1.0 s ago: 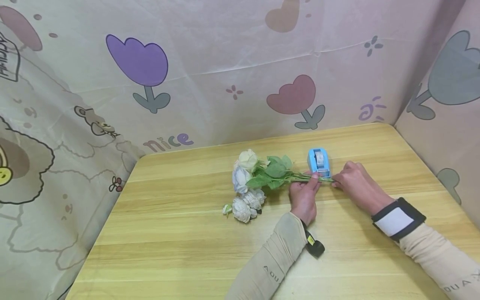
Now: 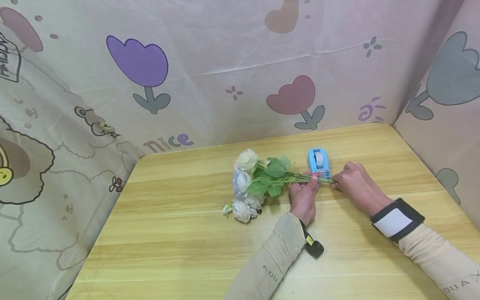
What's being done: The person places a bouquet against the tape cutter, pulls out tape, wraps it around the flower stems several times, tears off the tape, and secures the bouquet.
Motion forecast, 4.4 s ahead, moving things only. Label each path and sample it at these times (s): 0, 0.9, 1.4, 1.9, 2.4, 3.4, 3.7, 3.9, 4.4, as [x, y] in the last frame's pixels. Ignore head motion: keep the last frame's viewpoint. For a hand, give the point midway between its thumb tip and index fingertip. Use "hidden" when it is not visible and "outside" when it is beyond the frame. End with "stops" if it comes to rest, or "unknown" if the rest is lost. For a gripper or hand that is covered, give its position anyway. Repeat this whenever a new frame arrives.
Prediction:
bouquet of artificial flowers: [269, 178] [268, 179] [268, 179] [269, 178] [269, 177] [267, 179] [260, 180] [254, 182] [242, 186]
left hand: [312, 174] [313, 175] [313, 175] [313, 176] [313, 176] [313, 178] [308, 181] [303, 183] [294, 191]
right hand: [329, 186] [322, 180] [322, 178] [322, 181] [322, 184] [322, 182] [317, 183] [313, 185] [302, 194]

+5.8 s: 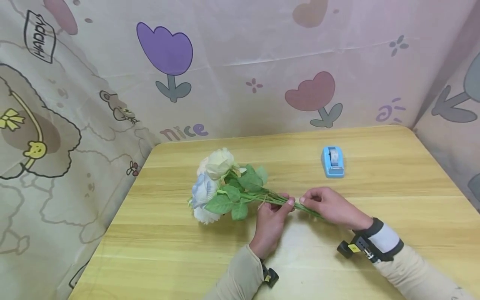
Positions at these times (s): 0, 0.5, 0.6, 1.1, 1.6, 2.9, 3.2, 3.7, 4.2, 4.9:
right hand: [298, 206] [299, 208] [298, 208] [299, 208] [299, 210] [299, 214] [299, 215] [300, 217] [297, 212] [297, 213]

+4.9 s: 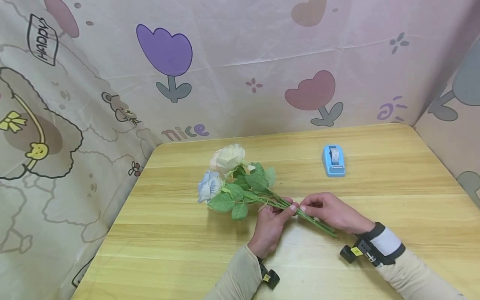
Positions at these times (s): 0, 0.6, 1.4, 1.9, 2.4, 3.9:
right hand: [298, 212] [297, 213] [296, 213] [296, 214] [296, 215] [290, 219]

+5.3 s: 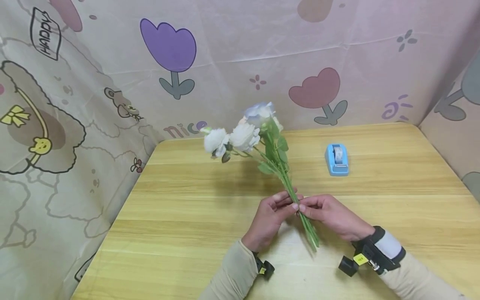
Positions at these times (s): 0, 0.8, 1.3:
bouquet of artificial flowers: [266, 154] [282, 151] [280, 151]

